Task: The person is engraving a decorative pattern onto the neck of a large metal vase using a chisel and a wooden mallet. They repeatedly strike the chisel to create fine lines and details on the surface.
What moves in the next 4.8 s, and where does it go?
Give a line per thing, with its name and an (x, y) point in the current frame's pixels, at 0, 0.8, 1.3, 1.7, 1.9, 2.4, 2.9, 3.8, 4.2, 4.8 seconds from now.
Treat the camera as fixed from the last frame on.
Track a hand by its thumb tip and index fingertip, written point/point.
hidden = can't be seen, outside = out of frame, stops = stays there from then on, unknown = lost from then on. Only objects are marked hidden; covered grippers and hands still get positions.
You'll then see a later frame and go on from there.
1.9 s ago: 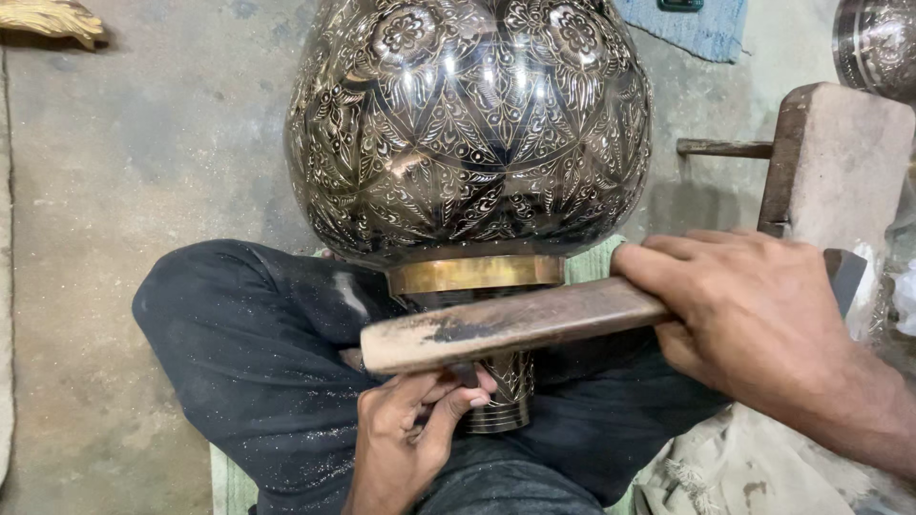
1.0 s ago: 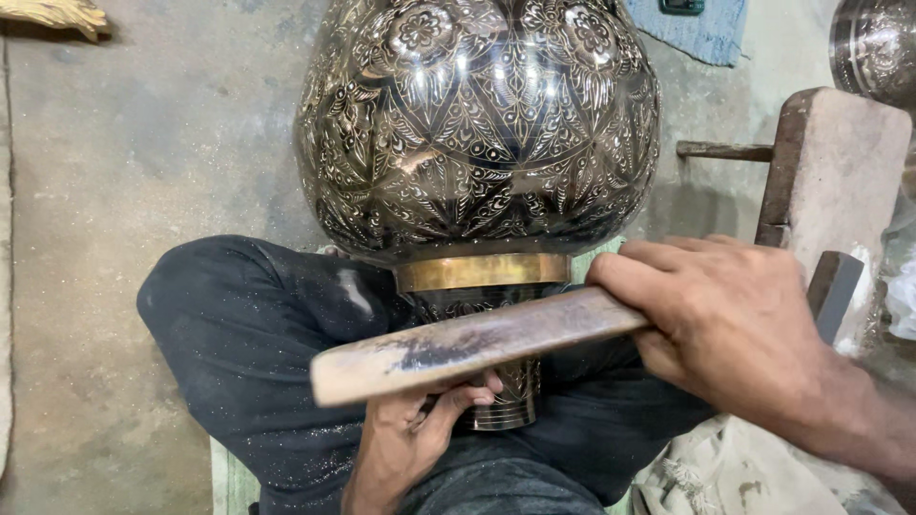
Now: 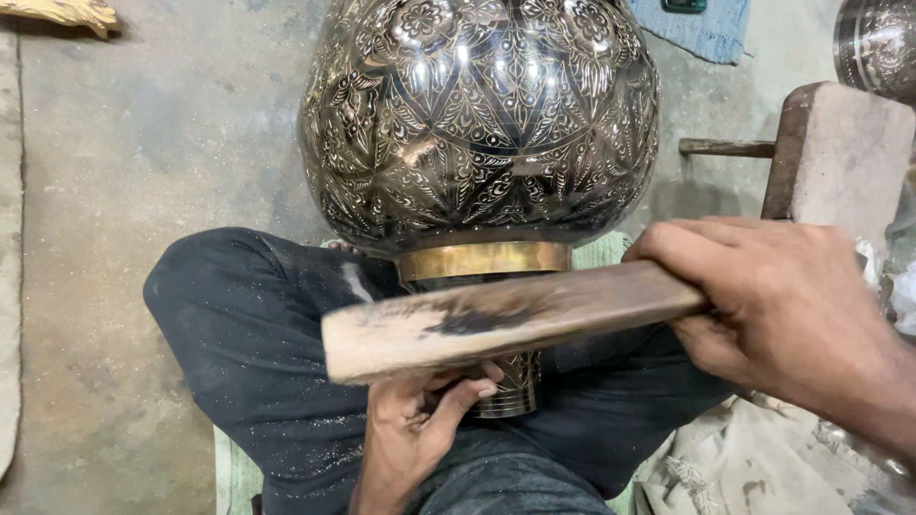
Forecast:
wooden mallet stick: (551, 308) (554, 222) (515, 271) (523, 289) (523, 281) (535, 284) (486, 230) (569, 231) (553, 277) (560, 239)
dark metal chisel: (472, 352) (465, 326) (468, 336) hidden hidden hidden (467, 327) (467, 320) (482, 332) (439, 343)
left hand: (481, 381)/(484, 360) (479, 343)/(471, 304) (475, 347)/(479, 333) (476, 345)/(476, 323) (476, 348)/(477, 321) (478, 352)/(481, 323) (477, 352)/(478, 316) (476, 335)/(477, 297) (484, 344)/(489, 322) (463, 354)/(440, 322)
right hand: (689, 295)/(665, 273) (655, 247)/(642, 202) (653, 252)/(612, 230) (659, 264)/(618, 235) (663, 257)/(627, 237) (653, 266)/(626, 240) (615, 266)/(587, 240) (684, 261)/(673, 223) (675, 282)/(656, 249) (656, 244)/(651, 217)

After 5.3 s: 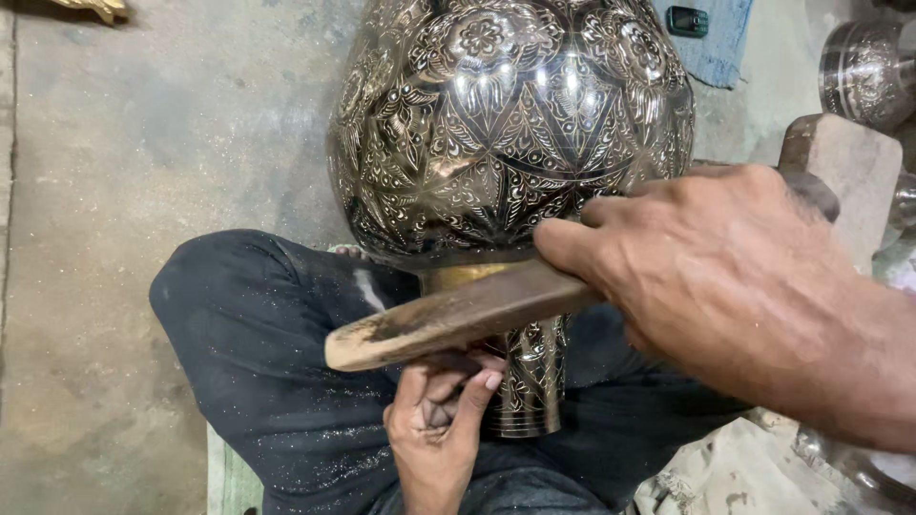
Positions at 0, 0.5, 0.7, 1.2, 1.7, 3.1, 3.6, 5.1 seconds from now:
wooden mallet stick: (530, 290) (501, 242) (611, 275) (694, 339) (815, 349) (694, 349) (780, 387) (550, 268)
dark metal chisel: (455, 360) (443, 320) (526, 355) (547, 358) (547, 364) (587, 376) (587, 385) (459, 362)
left hand: (486, 376)/(468, 358) (462, 351)/(454, 304) (518, 386)/(526, 333) (517, 378)/(560, 334) (515, 383)/(553, 344) (562, 399)/(595, 355) (564, 403)/(602, 365) (490, 369)/(459, 336)
right hand: (640, 271)/(623, 253) (618, 304)/(618, 234) (681, 381)/(690, 310) (726, 431)/(739, 371) (710, 414)/(722, 401) (678, 441)/(694, 417) (682, 433)/(704, 431) (682, 257)/(644, 221)

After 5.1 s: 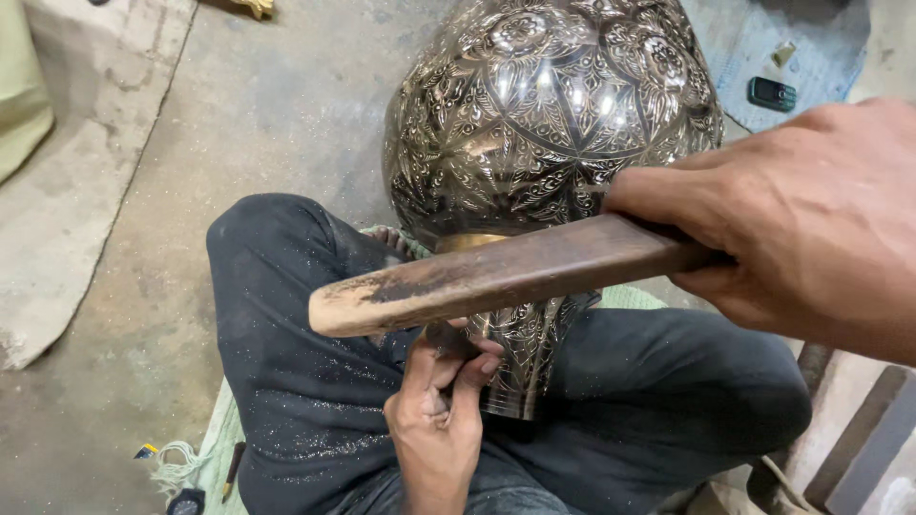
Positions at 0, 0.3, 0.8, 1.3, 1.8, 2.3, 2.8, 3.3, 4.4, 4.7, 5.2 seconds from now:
wooden mallet stick: (551, 263) (522, 267) (417, 298) (461, 333) (449, 299) (433, 315) (430, 319) (486, 327) (476, 344) (480, 329) (491, 335)
dark metal chisel: (454, 340) (455, 348) (446, 363) (457, 379) (446, 364) (446, 369) (450, 376) (453, 381) (462, 388) (449, 381) hidden
left hand: (482, 355)/(459, 316) (482, 359)/(448, 325) (486, 366)/(455, 346) (490, 372)/(460, 355) (479, 369)/(453, 338) (483, 374)/(458, 352) (485, 376)/(463, 360) (485, 376)/(452, 350) (492, 378)/(461, 352) (483, 376)/(455, 352) (483, 376)/(451, 350)
right hand: (677, 269)/(646, 233) (639, 261)/(628, 242) (559, 251)/(519, 247) (585, 283)/(582, 273) (596, 278)/(575, 251) (590, 271)/(571, 263) (604, 286)/(574, 257) (590, 287)/(583, 275) (567, 295)/(543, 276) (588, 284)/(575, 266) (585, 295)/(580, 271)

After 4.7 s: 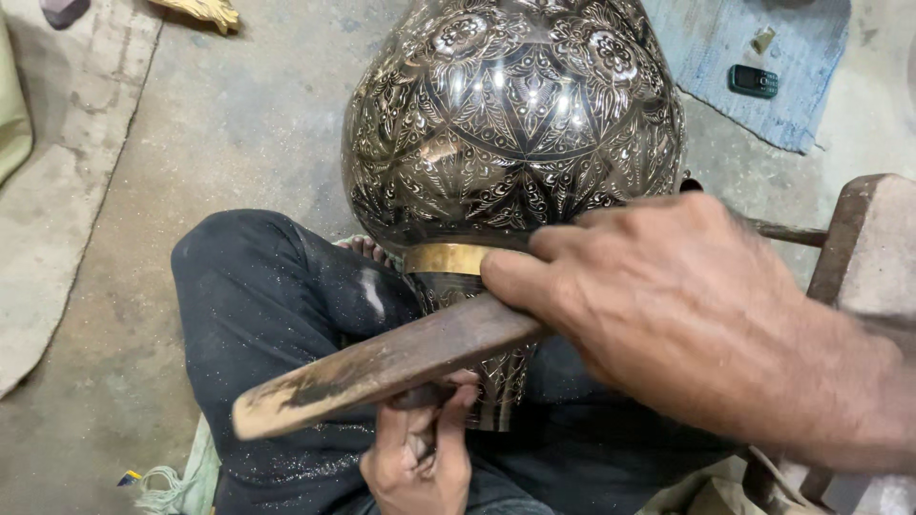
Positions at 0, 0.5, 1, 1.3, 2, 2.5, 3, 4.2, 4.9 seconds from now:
wooden mallet stick: (444, 345) (452, 352) (453, 363) (425, 380) (445, 395) (655, 201) (666, 352) (581, 328) (572, 314)
dark metal chisel: (425, 395) hidden hidden hidden hidden (334, 333) (513, 311) hidden (510, 342)
left hand: (460, 389)/(431, 365) (460, 390)/(428, 363) (466, 399)/(432, 371) (463, 398)/(430, 365) (465, 403)/(447, 377) (374, 352)/(340, 306) (526, 342)/(523, 297) (504, 363)/(507, 340) (504, 361)/(507, 332)
right hand: (553, 296)/(542, 277) (548, 309)/(545, 282) (566, 313)/(560, 294) (561, 308)/(549, 299) (568, 314)/(570, 308) (681, 337)/(701, 317) (628, 416)/(637, 397) (676, 349)/(663, 319) (656, 351)/(651, 326)

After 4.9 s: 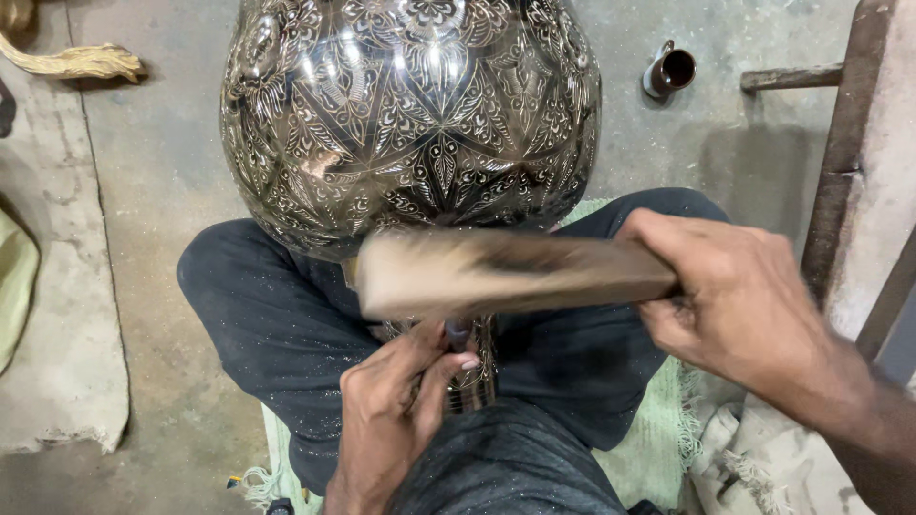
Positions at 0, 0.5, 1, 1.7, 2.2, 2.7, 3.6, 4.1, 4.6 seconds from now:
wooden mallet stick: (537, 273) (542, 245) (578, 223) (516, 210) (464, 253) (492, 279) (518, 273) (502, 226) (510, 277)
dark metal chisel: (458, 335) (452, 337) (426, 315) (425, 326) (422, 327) (429, 335) (427, 328) (427, 325) hidden
left hand: (457, 357)/(450, 326) (456, 359)/(448, 308) (445, 335)/(430, 289) (437, 333)/(420, 298) (432, 338)/(430, 326) (437, 337)/(427, 323) (436, 339)/(424, 331) (436, 337)/(424, 297) (438, 335)/(423, 312)
right hand: (650, 292)/(636, 263) (639, 283)/(626, 248) (668, 269)/(666, 231) (620, 255)/(618, 219) (611, 261)/(602, 246) (639, 252)/(611, 231) (673, 265)/(644, 231) (636, 235)/(614, 196) (661, 254)/(617, 220)

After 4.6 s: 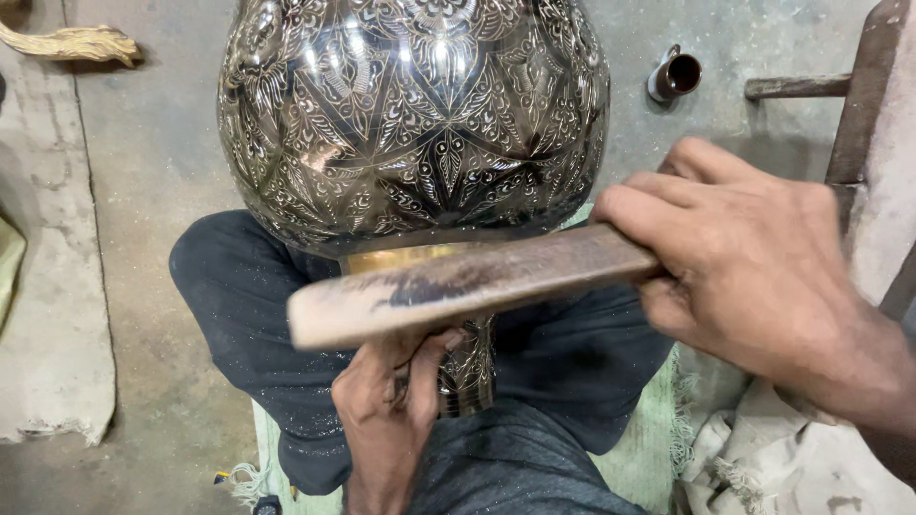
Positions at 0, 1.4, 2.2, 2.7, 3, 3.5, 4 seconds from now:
wooden mallet stick: (515, 275) (499, 254) (778, 360) (669, 351) (606, 352) (646, 358) (591, 370)
dark metal chisel: hidden (428, 319) (457, 275) (543, 339) (537, 346) (537, 355) (531, 371)
left hand: (440, 332)/(426, 308) (431, 333)/(417, 299) (444, 325)/(467, 252) (506, 370)/(559, 313) (501, 374)/(553, 323) (501, 382)/(553, 337) (500, 391)/(557, 355)
right hand: (669, 255)/(626, 220) (670, 248)/(653, 231) (608, 348)/(637, 333) (595, 431)/(593, 411) (561, 428)/(574, 397) (557, 412)/(575, 395) (557, 411)/(577, 407)

